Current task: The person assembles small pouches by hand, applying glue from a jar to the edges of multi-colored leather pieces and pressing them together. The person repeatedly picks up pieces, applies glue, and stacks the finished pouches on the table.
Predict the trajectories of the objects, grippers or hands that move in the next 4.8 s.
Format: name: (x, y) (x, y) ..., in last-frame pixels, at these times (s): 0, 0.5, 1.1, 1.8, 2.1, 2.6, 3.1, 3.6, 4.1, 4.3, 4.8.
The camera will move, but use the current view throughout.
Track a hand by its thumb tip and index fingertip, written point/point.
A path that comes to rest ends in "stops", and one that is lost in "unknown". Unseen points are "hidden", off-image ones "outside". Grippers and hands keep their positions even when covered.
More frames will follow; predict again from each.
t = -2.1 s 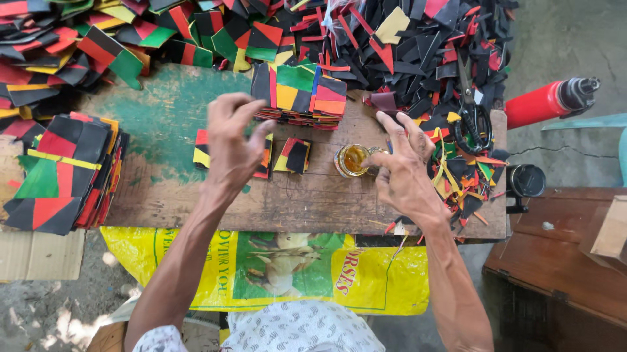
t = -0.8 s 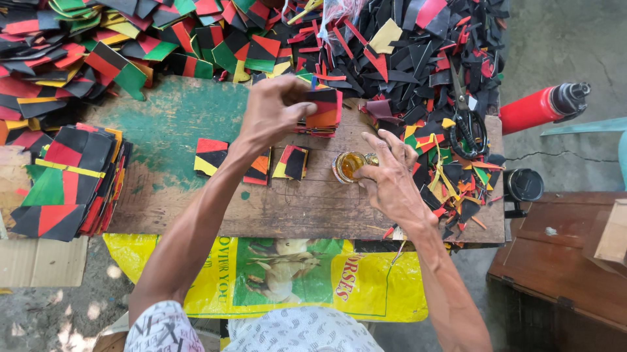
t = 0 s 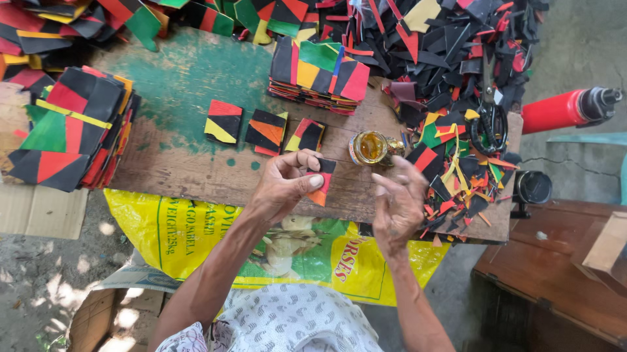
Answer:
black, red and orange leather piece: (319, 182) (327, 182) (327, 179) (325, 176) (322, 165) (318, 163) (297, 149) (217, 120) (220, 130) stops
left hand: (315, 178)/(313, 167) (330, 184)/(335, 165) (332, 182)/(337, 161) (334, 183)/(337, 155) (330, 176)/(330, 149) (327, 173)/(325, 145) (297, 152)/(293, 130) (219, 120)/(216, 102) (230, 116)/(222, 94) (278, 79)/(267, 36) (281, 79)/(286, 33)
right hand: (381, 193)/(375, 177) (343, 195)/(349, 163) (341, 199)/(349, 163) (341, 196)/(345, 164) (344, 201)/(336, 181) (353, 202)/(336, 193) (337, 201)/(327, 181) (384, 163)/(370, 153) (388, 165)/(375, 160) stops

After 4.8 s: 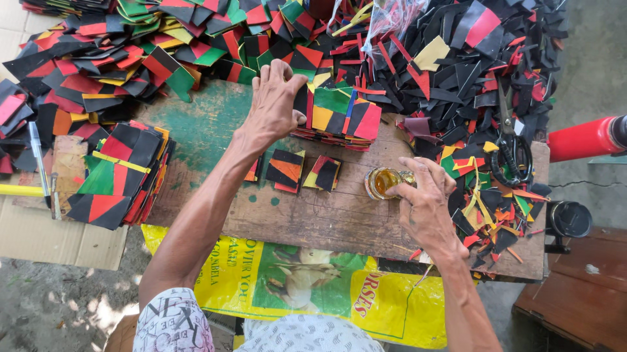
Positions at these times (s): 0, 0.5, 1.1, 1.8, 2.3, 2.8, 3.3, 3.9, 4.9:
black leather strip: (301, 101) (289, 100) (308, 210) (330, 224) (333, 228) (330, 225) (327, 216) (327, 215) (261, 131)
left hand: (300, 120)/(304, 81) (295, 107)/(290, 75) (304, 216)/(302, 205) (331, 234)/(331, 208) (332, 237)/(334, 213) (331, 233)/(332, 208) (329, 224)/(329, 200) (329, 223)/(328, 199) (258, 131)/(259, 115)
right hand: (405, 200)/(390, 193) (405, 202)/(388, 193) (368, 222)/(369, 200) (343, 228)/(347, 206) (347, 228)/(347, 207) (349, 239)/(342, 214) (352, 245)/(345, 221) (346, 248)/(338, 220) (399, 210)/(382, 202)

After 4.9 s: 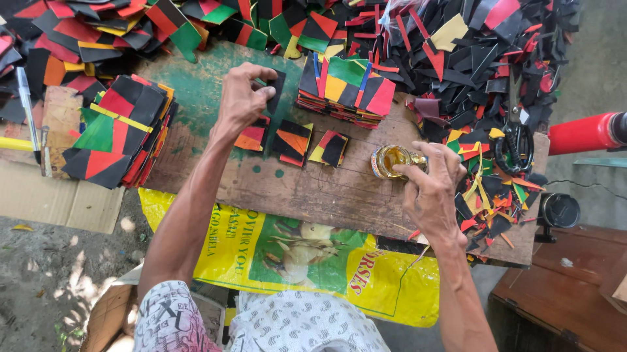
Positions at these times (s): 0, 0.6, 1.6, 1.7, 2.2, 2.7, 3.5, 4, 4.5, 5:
thin red leather strip: (323, 77) (323, 77) (326, 82) (326, 80) (336, 181) (352, 191) (352, 185) (353, 182) (349, 176) (331, 173)
left hand: (272, 92)/(274, 74) (298, 74)/(295, 53) (330, 84)/(334, 50) (328, 95)/(322, 65) (337, 184)/(335, 179) (344, 202)/(350, 178) (347, 196)/(350, 170) (347, 194)/(349, 167) (342, 190)/(343, 162) (324, 186)/(325, 172)
right hand: (413, 181)/(398, 171) (416, 184)/(403, 175) (416, 182)/(402, 177) (416, 181)/(402, 176) (381, 194)/(374, 182) (357, 197)/(362, 175) (364, 206)/(356, 189) (366, 210)/(357, 192) (368, 212)/(355, 194) (419, 191)/(398, 165)

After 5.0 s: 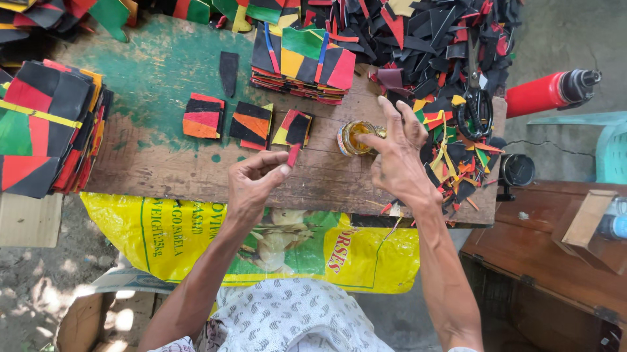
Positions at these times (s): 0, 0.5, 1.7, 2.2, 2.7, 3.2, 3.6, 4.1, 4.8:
thin red leather strip: (293, 156) (280, 174) (313, 172) (315, 174) (315, 171) (310, 165) (311, 167) (310, 166) (231, 78)
left hand: (287, 171)/(287, 156) (279, 171)/(268, 138) (307, 184)/(310, 158) (310, 183)/(313, 156) (311, 180)/(313, 153) (307, 174)/(305, 147) (309, 176)/(308, 148) (307, 174)/(306, 148) (227, 80)/(232, 62)
right hand: (382, 166)/(359, 141) (382, 159)/(362, 150) (328, 188)/(325, 153) (324, 189)/(321, 153) (323, 189)/(318, 158) (332, 194)/(314, 177) (324, 189)/(320, 155) (327, 192)/(314, 163) (382, 159)/(364, 153)

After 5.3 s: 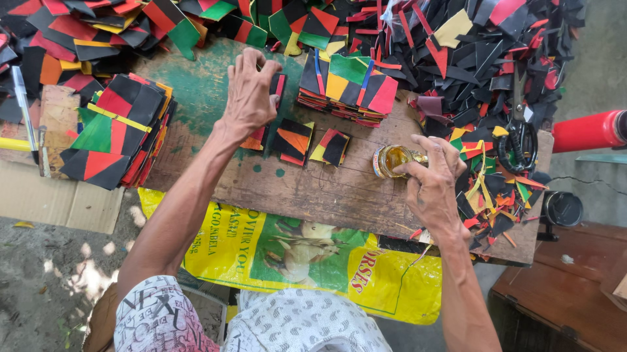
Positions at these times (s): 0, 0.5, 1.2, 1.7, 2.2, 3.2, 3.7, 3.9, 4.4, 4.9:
green, yellow and black leather piece: (346, 79) (346, 79) (347, 79) (350, 78) (352, 141) (337, 180) (342, 185) (340, 183) (337, 179) (333, 175)
left hand: (270, 96)/(273, 71) (268, 89)/(285, 65) (332, 90)/(332, 56) (335, 83)/(347, 45) (339, 141)/(330, 135) (342, 185)/(345, 169) (349, 195)/(351, 170) (348, 192)/(349, 167) (346, 186)/(346, 162) (344, 182)/(341, 157)
right hand: (413, 179)/(398, 173) (414, 183)/(398, 175) (414, 182)/(397, 172) (413, 183)/(395, 172) (367, 180)/(375, 169) (368, 194)/(386, 167) (363, 194)/(366, 170) (363, 201)/(364, 178) (352, 207)/(359, 183) (354, 213)/(355, 200)

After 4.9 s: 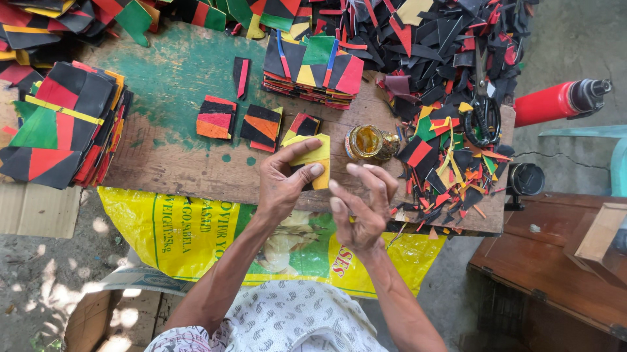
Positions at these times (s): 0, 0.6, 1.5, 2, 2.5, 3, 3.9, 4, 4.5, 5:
green, yellow and black leather piece: (310, 161) (311, 161) (304, 163) (321, 185) (308, 172) (310, 162) (315, 167) (317, 168) (310, 161) (308, 157)
left hand: (322, 167)/(317, 142) (323, 167)/(318, 142) (307, 165)/(291, 140) (323, 196)/(329, 184) (307, 185)/(310, 144) (319, 174)/(314, 146) (324, 182)/(324, 150) (325, 184)/(327, 152) (321, 176)/(318, 142) (319, 170)/(314, 137)
right hand: (334, 198)/(334, 185) (339, 194)/(335, 162) (389, 160)/(374, 154) (355, 171)/(346, 154) (331, 186)/(341, 146) (333, 186)/(355, 152) (338, 187)/(340, 160) (339, 185)/(343, 154) (333, 192)/(334, 169) (331, 202)/(328, 176)

